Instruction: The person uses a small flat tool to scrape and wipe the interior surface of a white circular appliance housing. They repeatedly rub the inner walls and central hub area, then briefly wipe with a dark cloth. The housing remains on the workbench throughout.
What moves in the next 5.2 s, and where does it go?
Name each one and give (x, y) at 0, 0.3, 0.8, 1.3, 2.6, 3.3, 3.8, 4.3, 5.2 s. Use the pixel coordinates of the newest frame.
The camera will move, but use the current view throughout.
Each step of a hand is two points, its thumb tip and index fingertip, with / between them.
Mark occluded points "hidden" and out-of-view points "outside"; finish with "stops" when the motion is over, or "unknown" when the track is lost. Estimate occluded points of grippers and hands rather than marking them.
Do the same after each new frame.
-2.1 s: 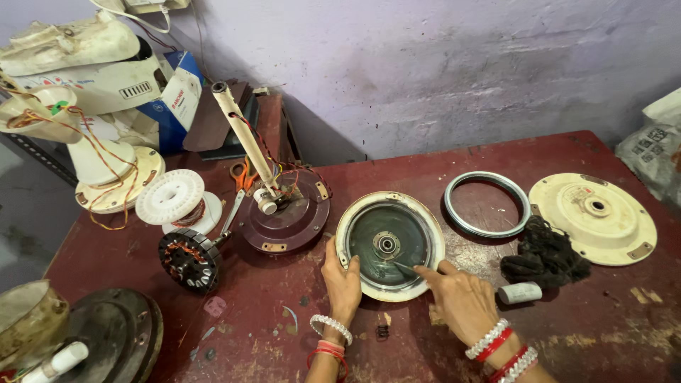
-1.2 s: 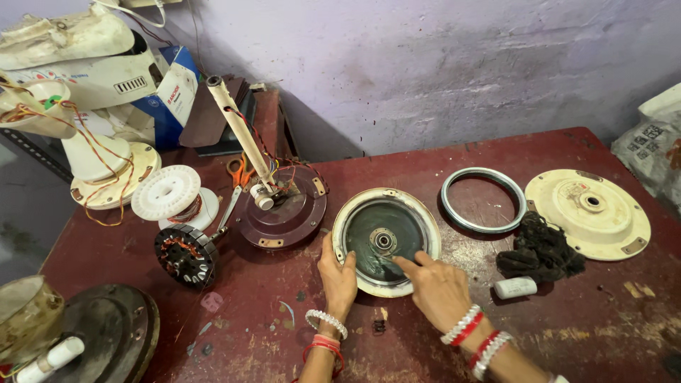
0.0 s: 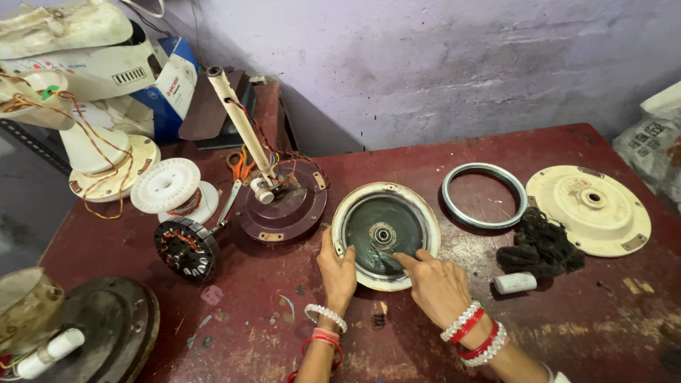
small flat screwdriver: (398, 257) (399, 258) (401, 266) (408, 274) (418, 263) (406, 272) (401, 272) (411, 268) (399, 276)
right hand: (423, 273)/(402, 254) (412, 274)/(400, 257) (419, 278)/(400, 261) (418, 278)/(407, 263) (432, 271)/(415, 256) (423, 276)/(405, 258) (416, 278)/(401, 261) (419, 277)/(405, 260) (408, 280)/(396, 263)

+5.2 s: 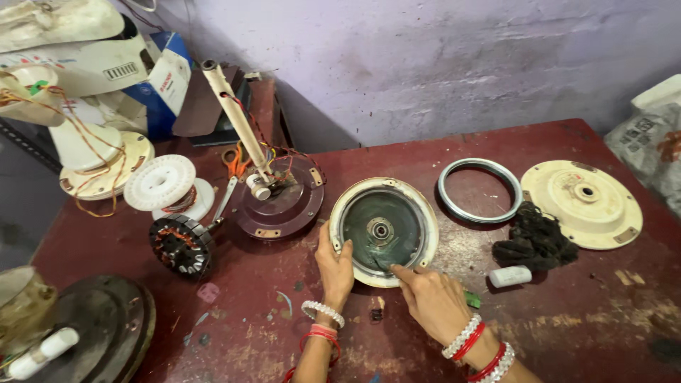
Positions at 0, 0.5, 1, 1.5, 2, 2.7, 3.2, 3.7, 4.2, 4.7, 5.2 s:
small flat screwdriver: (397, 270) (409, 262) (415, 251) (409, 266) (405, 272) (422, 253) (408, 272) (418, 259) (425, 252) (406, 274) (426, 259)
right hand: (406, 274)/(394, 258) (418, 273)/(405, 259) (419, 266)/(409, 251) (417, 278)/(404, 260) (415, 277)/(402, 263) (430, 269)/(418, 252) (410, 270)/(398, 256) (432, 272)/(414, 253) (433, 269)/(418, 251) (416, 277)/(403, 262) (431, 272)/(421, 255)

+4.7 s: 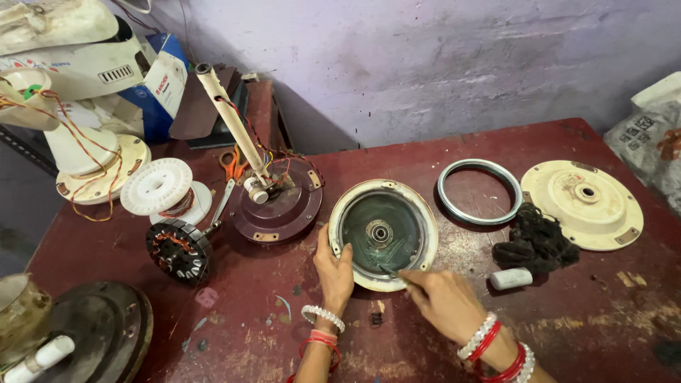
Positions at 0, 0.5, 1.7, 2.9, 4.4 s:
small flat screwdriver: (405, 277) (425, 261) (424, 253) (431, 252) (423, 251)
right hand: (416, 280)/(403, 265) (431, 275)/(420, 258) (425, 269)/(412, 249) (431, 264)/(418, 245) (428, 267)/(418, 250)

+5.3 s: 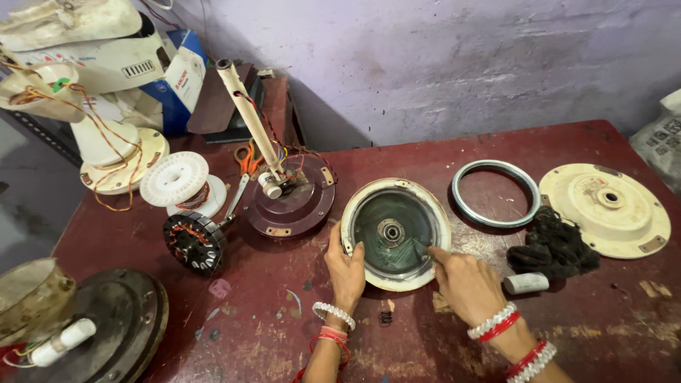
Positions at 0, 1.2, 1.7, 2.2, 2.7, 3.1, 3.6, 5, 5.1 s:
cream round fan housing with dark green interior: (395, 234) (397, 232) (398, 202) (377, 205) (393, 241) (395, 241) (395, 242) (410, 235) (411, 236)
small flat screwdriver: (433, 252) (441, 253) (472, 257) (471, 252) (445, 258) (431, 277) (420, 283) (444, 266) (444, 267)
left hand: (359, 244)/(347, 220) (359, 244)/(345, 220) (372, 229)/(381, 216) (342, 218)/(329, 194) (357, 247)/(345, 223) (361, 243)/(348, 224) (361, 243)/(347, 224) (372, 251)/(350, 228) (376, 242)/(353, 227)
right hand: (438, 270)/(426, 253) (443, 265)/(434, 247) (471, 264)/(473, 242) (469, 258)/(473, 237) (450, 266)/(451, 245) (434, 285)/(422, 272) (427, 285)/(416, 274) (445, 270)/(441, 256) (449, 276)/(445, 262)

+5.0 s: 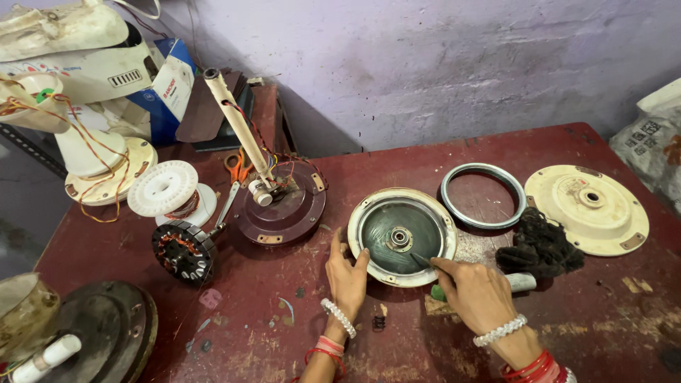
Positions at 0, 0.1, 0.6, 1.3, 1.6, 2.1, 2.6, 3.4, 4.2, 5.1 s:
small flat screwdriver: (436, 267) (436, 269) (412, 280) (431, 263) (419, 268) (402, 278) (422, 266) (409, 274) (421, 264) (413, 271)
left hand: (365, 254)/(343, 232) (369, 245)/(345, 230) (358, 247)/(350, 228) stops
right hand: (437, 272)/(433, 257) (442, 277)/(437, 264) (416, 291)/(407, 274) (428, 277)/(420, 261) (413, 277)/(406, 264) (415, 285)/(402, 266) (429, 282)/(416, 262) (420, 284)/(410, 268) (428, 279)/(417, 262) (422, 280)/(409, 265)

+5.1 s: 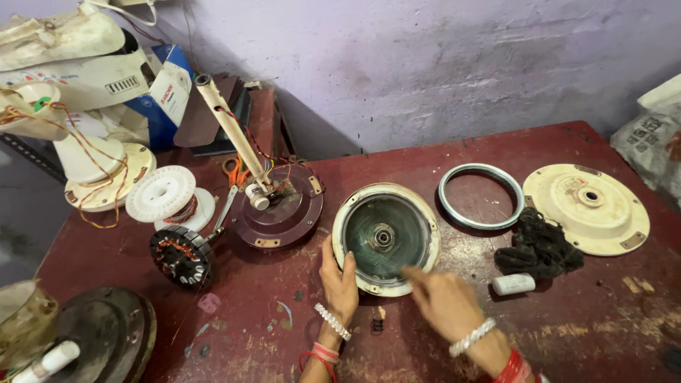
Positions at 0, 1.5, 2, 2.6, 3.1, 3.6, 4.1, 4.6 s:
small flat screwdriver: (409, 273) (401, 280) (424, 257) (423, 251) (400, 276) (419, 255) (402, 272) (414, 258)
right hand: (417, 282)/(404, 267) (410, 284)/(396, 265) (431, 274)/(419, 255) (426, 267)/(417, 252) (410, 277)/(394, 258) (419, 271)/(411, 256) (417, 280)/(401, 264) (424, 264)/(413, 250)

